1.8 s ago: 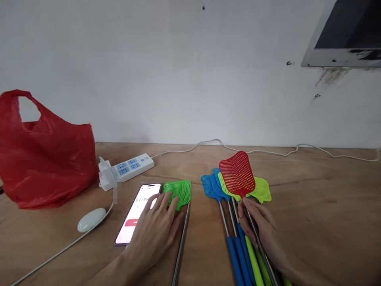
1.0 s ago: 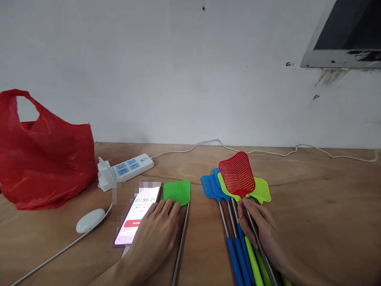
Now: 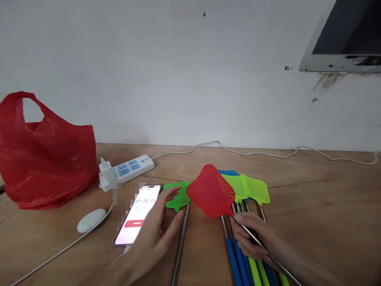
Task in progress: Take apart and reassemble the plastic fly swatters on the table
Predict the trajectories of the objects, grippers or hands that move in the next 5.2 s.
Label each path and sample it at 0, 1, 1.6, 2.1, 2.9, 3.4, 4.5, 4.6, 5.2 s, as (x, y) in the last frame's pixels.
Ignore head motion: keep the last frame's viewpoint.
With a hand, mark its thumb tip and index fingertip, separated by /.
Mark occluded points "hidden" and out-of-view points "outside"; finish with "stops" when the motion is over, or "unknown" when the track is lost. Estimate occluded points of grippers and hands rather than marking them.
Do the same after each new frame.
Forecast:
red fly swatter head: (211, 191) (200, 212) (188, 194) (201, 214) (177, 193) (181, 195) stops
metal swatter rod: (263, 249) hidden (264, 245) (264, 244) (266, 243) (266, 243) (252, 241) (244, 233) (232, 239)
metal swatter rod: (181, 244) (181, 244) (181, 244) (181, 244) (181, 244) (181, 244) (194, 247) (195, 247) (198, 247)
left hand: (180, 211)/(183, 190) (187, 210)/(190, 197) (175, 195)/(178, 184) (183, 202)/(186, 193) (169, 192)/(170, 194) (178, 208)/(182, 202) (187, 239)/(202, 230) (188, 238)/(201, 230) (190, 238)/(196, 241)
right hand: (233, 213)/(244, 237) (223, 230)/(248, 253) (237, 208)/(246, 237) (237, 208)/(219, 221) (238, 200)/(227, 213) (237, 201)/(227, 219) (246, 193)/(240, 211) (246, 195)/(237, 207) (226, 215)/(222, 196)

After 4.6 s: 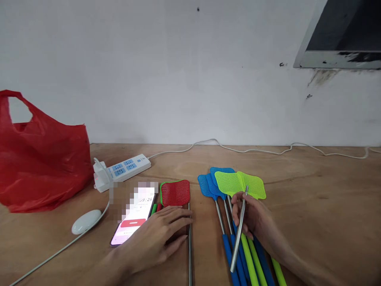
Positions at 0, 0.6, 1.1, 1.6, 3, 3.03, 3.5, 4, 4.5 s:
metal swatter rod: (239, 229) (228, 235) (197, 240) stops
metal swatter rod: (190, 245) (193, 244) (193, 244) (193, 244) (193, 244) (193, 244) (192, 243) (190, 241) (183, 237)
lime green fly swatter head: (230, 184) (230, 184) (230, 184) (230, 184) (220, 183) (220, 183) (222, 172) (226, 169) (223, 171)
lime green handle grip: (249, 262) (249, 262) (249, 262) (249, 262) (255, 261) (255, 261) (263, 251) (254, 250) (255, 253)
left hand: (184, 236)/(198, 228) (186, 236)/(192, 238) (186, 236)/(191, 238) (186, 242)/(205, 233) (187, 241)/(203, 236) (187, 241)/(203, 236) (186, 241)/(206, 229) (183, 239)/(207, 225) (181, 217)/(179, 196)
right hand: (241, 191)/(233, 204) (221, 212)/(218, 194) (227, 210)/(220, 205) (222, 229)/(219, 229) (235, 216)/(232, 216) (234, 215)/(232, 216) (234, 197)/(235, 192) (234, 197)/(233, 190) (233, 199)/(231, 193)

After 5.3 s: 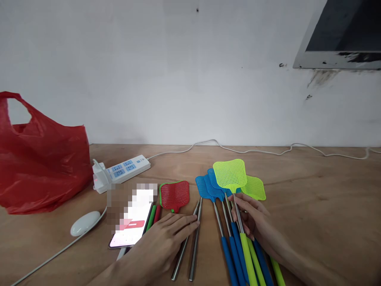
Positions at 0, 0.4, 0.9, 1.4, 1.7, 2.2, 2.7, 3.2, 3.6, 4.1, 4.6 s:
metal swatter rod: (185, 241) (190, 245) (194, 243) stops
lime green fly swatter head: (230, 174) (230, 174) (239, 173) (249, 175) (252, 178) (259, 180) (255, 190) (258, 192) (265, 193) (266, 184) (258, 194)
metal swatter rod: (238, 214) (239, 215) (238, 212) (234, 212) (230, 212) (220, 214) (217, 216) (214, 218) (217, 218) (221, 210) (219, 213)
lime green handle grip: (248, 260) (248, 260) (237, 256) (220, 253) (208, 245) (191, 238) (189, 238) (185, 237) (185, 238) (187, 232) (195, 230)
left hand: (174, 240)/(203, 227) (181, 243)/(206, 234) (187, 243)/(205, 235) (187, 242)/(205, 234) (190, 242)/(206, 236) (197, 245)/(203, 232) (199, 241)/(196, 245) (199, 231)/(190, 247) (199, 234)/(190, 249) (194, 235)/(187, 250) (201, 233)/(198, 245)
right hand: (233, 195)/(230, 201) (233, 194)/(230, 201) (235, 194)/(233, 202) (237, 194)/(234, 202) (236, 196)/(231, 200) (233, 201)/(225, 204) (228, 204)/(225, 204) (231, 202)/(229, 203) (238, 200)/(237, 202) (242, 191)/(236, 197) (231, 204)/(230, 209)

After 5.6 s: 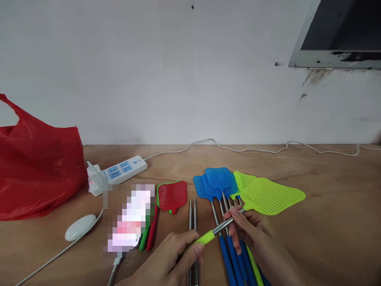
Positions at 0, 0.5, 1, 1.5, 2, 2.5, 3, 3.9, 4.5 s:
lime green fly swatter head: (271, 195) (268, 174) (250, 170) (212, 174) (192, 212) (195, 213) (191, 215) (189, 226) (196, 196)
metal swatter rod: (227, 222) (237, 228) (233, 231) (257, 229) (258, 250) (258, 251) (258, 249) (260, 232) (254, 231)
lime green handle grip: (201, 241) (178, 223) (159, 210) (156, 247) stops
left hand: (206, 243)/(201, 265) (178, 226)/(183, 214) (164, 218)/(167, 207) (180, 216)/(183, 217) (169, 213)/(188, 197) (178, 208)/(177, 219) (186, 202)/(188, 208) (186, 205)/(192, 208) (183, 211)/(188, 205)
right hand: (231, 207)/(224, 218) (241, 193)/(242, 210) (232, 191)/(236, 210) (227, 192)/(234, 207) (221, 225)/(235, 242) (220, 229)/(238, 251) (217, 226)/(240, 249) (226, 201)/(218, 214) (225, 200)/(215, 198)

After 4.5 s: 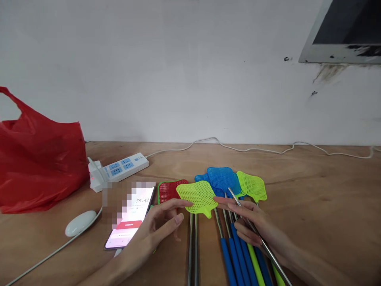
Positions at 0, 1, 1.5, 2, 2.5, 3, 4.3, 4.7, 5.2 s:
lime green fly swatter head: (198, 196) (176, 192) stops
metal swatter rod: (259, 236) (259, 234) (235, 226) (231, 226) (241, 226) (240, 236) (200, 236) (200, 241) (201, 242)
left hand: (183, 212)/(189, 205) (176, 209)/(179, 202) (183, 224)/(188, 222) (187, 240)/(198, 235) (188, 238)/(196, 233) (189, 242)/(199, 233) (184, 247)/(209, 234) (185, 245)/(206, 239) (186, 243)/(204, 236)
right hand: (228, 202)/(217, 199) (237, 190)/(235, 213) (236, 191)/(236, 209) (239, 191)/(231, 205) (265, 196)/(251, 222) (263, 206)/(257, 233) (224, 229)/(215, 224) (220, 231)/(219, 234) (231, 232)/(223, 224)

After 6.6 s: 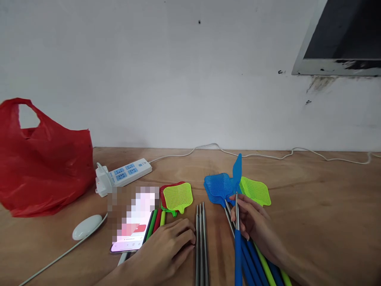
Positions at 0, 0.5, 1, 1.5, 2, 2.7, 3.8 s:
blue fly swatter: (238, 225) (232, 223) (223, 214) (221, 218) (225, 220) (225, 220) (228, 223)
left hand: (190, 243)/(194, 251) (191, 242)/(194, 250) (190, 223)/(190, 244) (200, 246)/(180, 258) (200, 245)/(186, 262) (205, 248)/(199, 255) (202, 239)/(195, 254)
right hand: (236, 197)/(229, 198) (240, 191)/(232, 196) (240, 201)/(235, 201) (235, 206)/(230, 208) (237, 207)/(234, 210) (239, 207)/(237, 208) (246, 204)/(242, 211)

